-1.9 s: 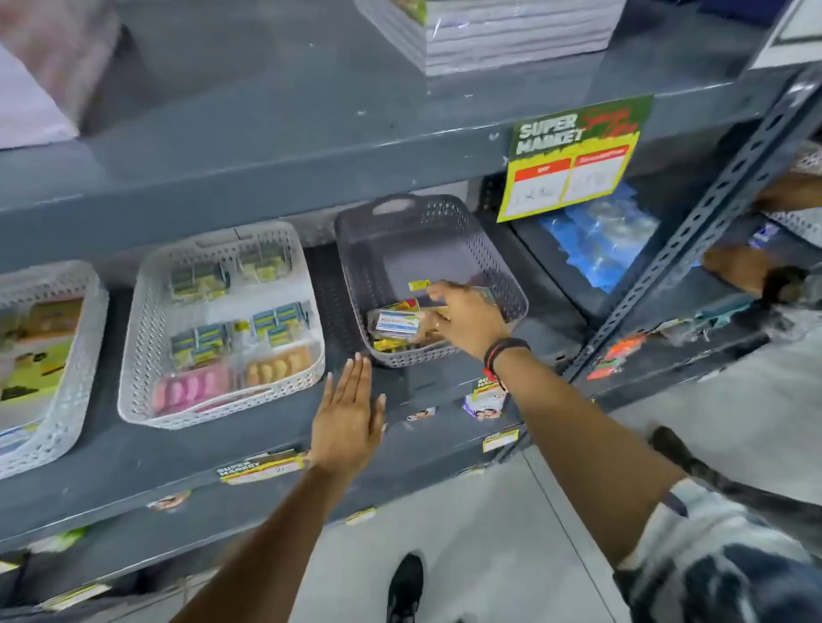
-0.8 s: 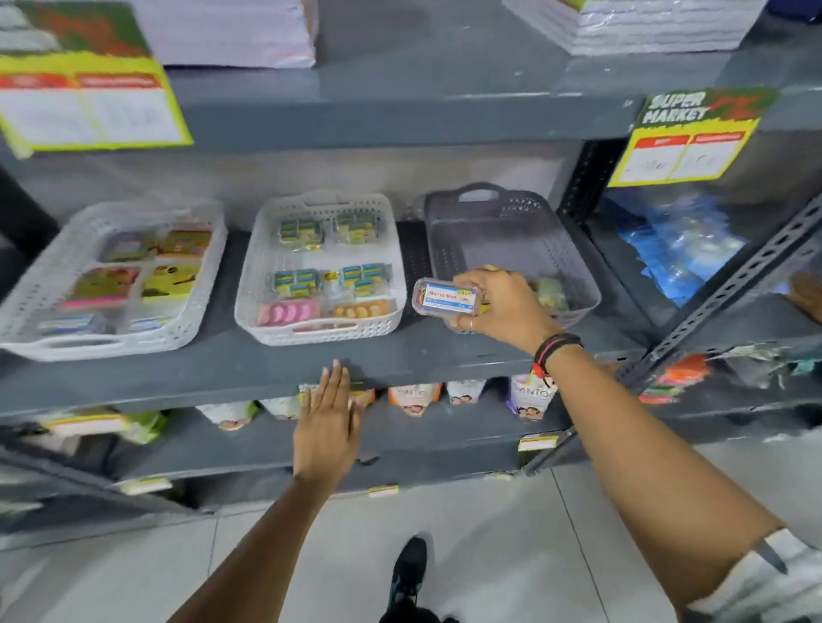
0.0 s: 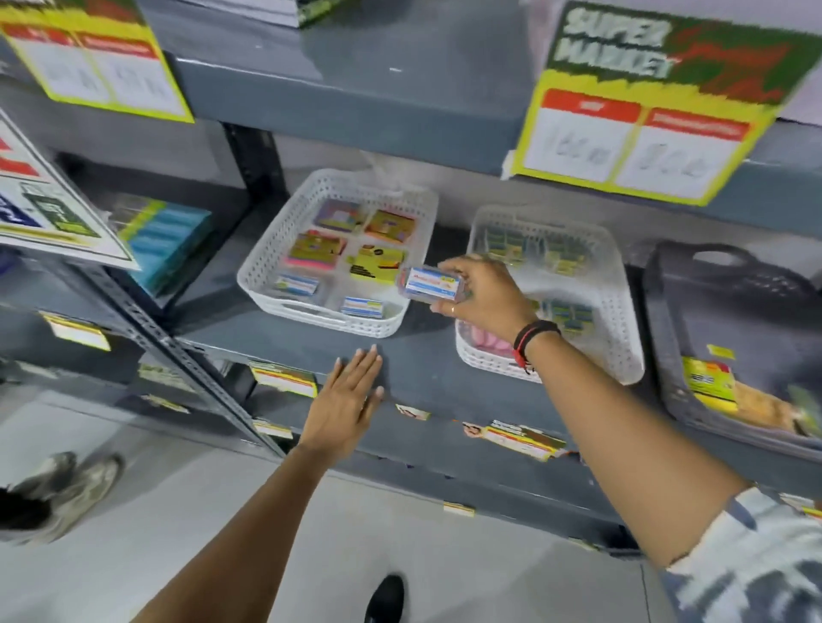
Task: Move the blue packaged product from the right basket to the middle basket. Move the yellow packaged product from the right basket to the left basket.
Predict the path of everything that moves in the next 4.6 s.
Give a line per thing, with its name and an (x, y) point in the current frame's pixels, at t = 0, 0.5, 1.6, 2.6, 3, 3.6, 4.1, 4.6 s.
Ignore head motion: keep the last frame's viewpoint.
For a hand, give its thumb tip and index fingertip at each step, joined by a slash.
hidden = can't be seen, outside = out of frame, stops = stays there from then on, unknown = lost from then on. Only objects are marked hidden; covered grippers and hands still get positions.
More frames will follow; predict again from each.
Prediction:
clear box with blue-white label: (432, 284) (360, 299) stops
yellow sticky note pack: (709, 383) (709, 383) (703, 378) (616, 283) (409, 234) (371, 257) stops
left hand: (379, 387)/(378, 353) (371, 377)/(374, 351) (446, 390)/(440, 361) (383, 386)/(381, 360) (356, 376)/(353, 353) (354, 380)/(354, 350) (396, 386)/(392, 356) (434, 380)/(424, 353)
right hand: (434, 312)/(440, 273) (365, 317)/(371, 290) (707, 407)/(722, 366) (597, 321)/(622, 281) (400, 266)/(419, 232) (365, 280)/(384, 250) (519, 262)/(520, 242) (742, 398)/(736, 366)

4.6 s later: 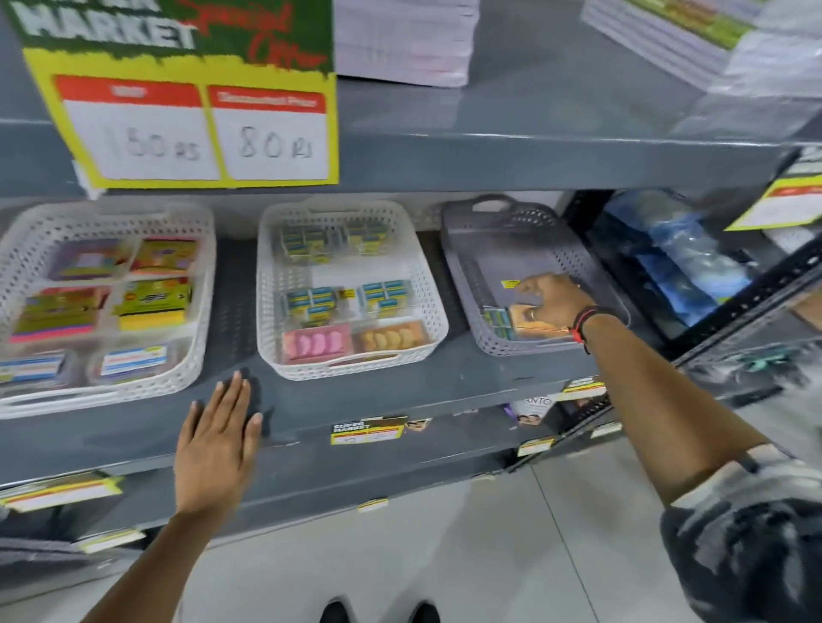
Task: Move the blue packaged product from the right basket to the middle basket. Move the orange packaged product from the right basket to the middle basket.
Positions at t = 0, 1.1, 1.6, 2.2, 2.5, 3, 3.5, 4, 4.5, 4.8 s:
clear pack of blue-yellow erasers: (498, 321) (493, 313) (496, 305) (397, 268) (378, 288) stops
orange eraser pack: (533, 319) (533, 319) (533, 319) (533, 319) (533, 319) (534, 318) (536, 317) (499, 273) (388, 332) (388, 334)
right hand: (528, 320)/(519, 295) (499, 324)/(510, 319) (499, 320)/(502, 302) (406, 264)/(406, 252) (385, 279)/(382, 272) (471, 246)/(456, 234) (547, 328)/(539, 312) (498, 294)/(499, 266) (390, 345)/(380, 318) (396, 328)/(390, 299)

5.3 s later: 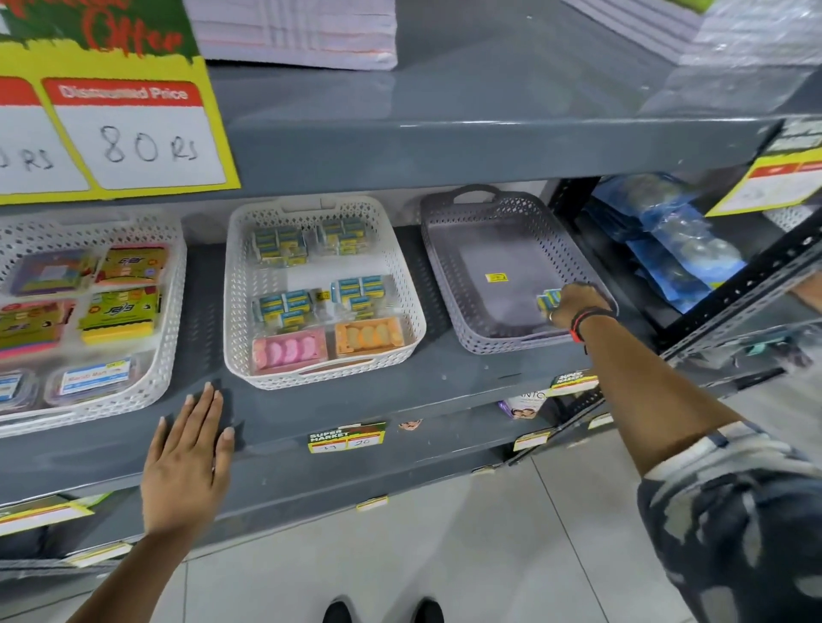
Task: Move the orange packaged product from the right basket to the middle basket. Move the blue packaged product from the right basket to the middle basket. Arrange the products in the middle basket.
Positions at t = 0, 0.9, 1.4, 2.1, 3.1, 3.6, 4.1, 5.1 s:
clear pack of blue-yellow erasers: (554, 303) (525, 295) (506, 269) (277, 301) (284, 301) (284, 301) (292, 302) (280, 305)
left hand: (227, 431)/(216, 399) (228, 431)/(215, 398) (227, 430)/(216, 396) (221, 426)/(215, 396) (290, 344)/(299, 327) (281, 343)/(295, 329) (274, 303)/(288, 286) (249, 310)/(254, 264)
right hand: (545, 309)/(565, 304) (515, 317)/(541, 293) (496, 289)/(514, 276) (297, 316)/(282, 282) (359, 347)/(359, 325) (366, 341)/(357, 323) (364, 299)/(354, 279) (351, 291)/(341, 254)

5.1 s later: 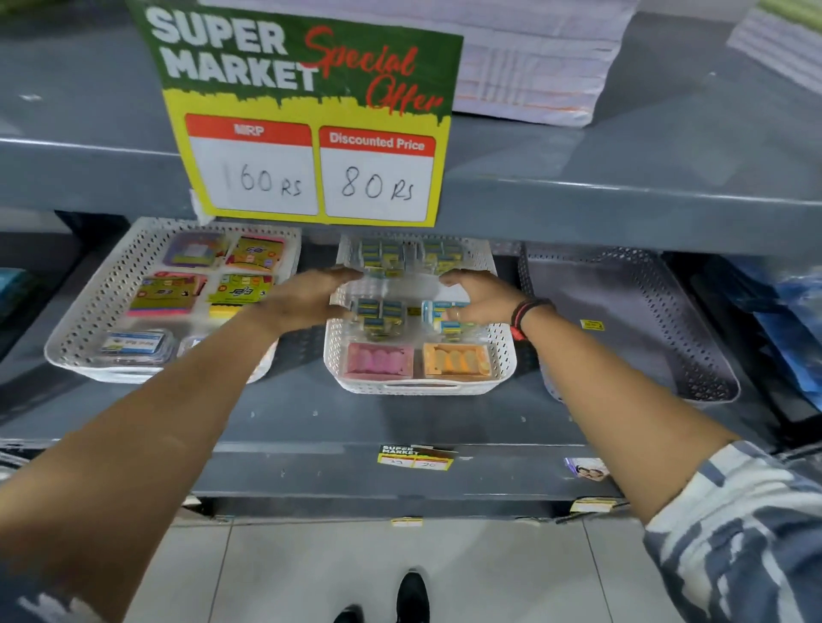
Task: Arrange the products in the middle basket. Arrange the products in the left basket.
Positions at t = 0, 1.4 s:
clear pack of blue-yellow erasers: (446, 317) (407, 312)
clear pack of blue-yellow erasers: (378, 315) (346, 310)
left hand: (350, 314)/(362, 272) (186, 322)/(204, 299)
right hand: (446, 314)/(441, 276) (224, 297)/(235, 279)

